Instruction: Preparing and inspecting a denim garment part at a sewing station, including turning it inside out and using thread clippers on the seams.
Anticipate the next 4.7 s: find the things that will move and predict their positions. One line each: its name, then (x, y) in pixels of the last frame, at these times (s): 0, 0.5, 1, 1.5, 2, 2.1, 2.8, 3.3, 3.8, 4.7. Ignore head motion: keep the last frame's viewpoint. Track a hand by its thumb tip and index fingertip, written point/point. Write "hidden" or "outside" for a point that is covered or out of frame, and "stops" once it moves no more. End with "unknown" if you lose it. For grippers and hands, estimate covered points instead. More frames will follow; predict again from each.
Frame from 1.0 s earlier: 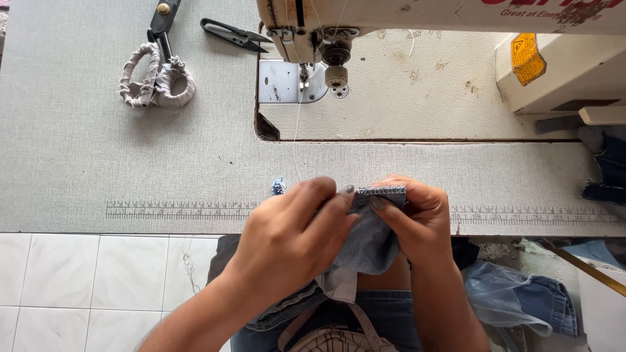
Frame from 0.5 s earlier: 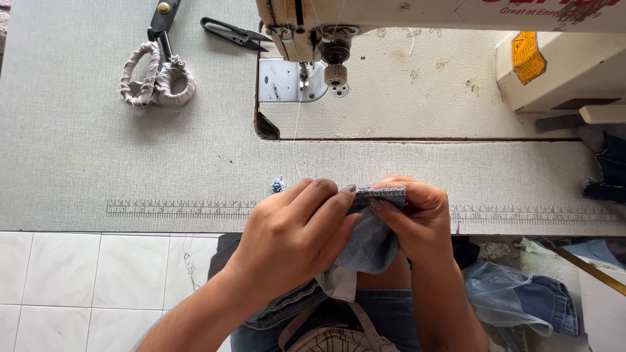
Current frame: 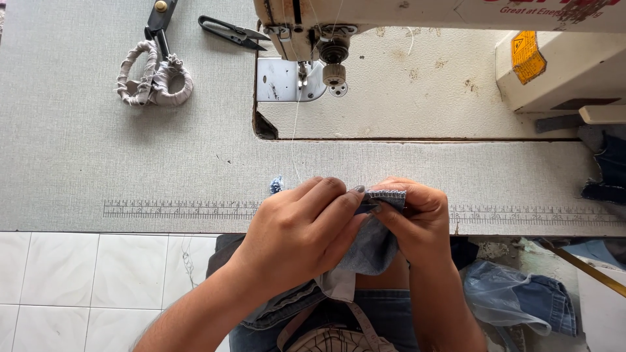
left hand: (364, 213)/(358, 200) (369, 209)/(362, 199) (369, 210)/(354, 210) (369, 212)/(346, 217) (370, 213)/(349, 217) (371, 214)/(351, 216) (364, 210)/(363, 188) (368, 210)/(363, 193) (371, 209)/(365, 195) (371, 210)/(355, 217)
right hand: (373, 205)/(372, 201) (367, 209)/(366, 205) (366, 212)/(363, 210) (364, 215)/(361, 212) (362, 217)/(362, 216) (362, 217)/(362, 217) (379, 201)/(376, 192) (377, 203)/(375, 191) (377, 203)/(374, 193) (366, 211)/(378, 226)

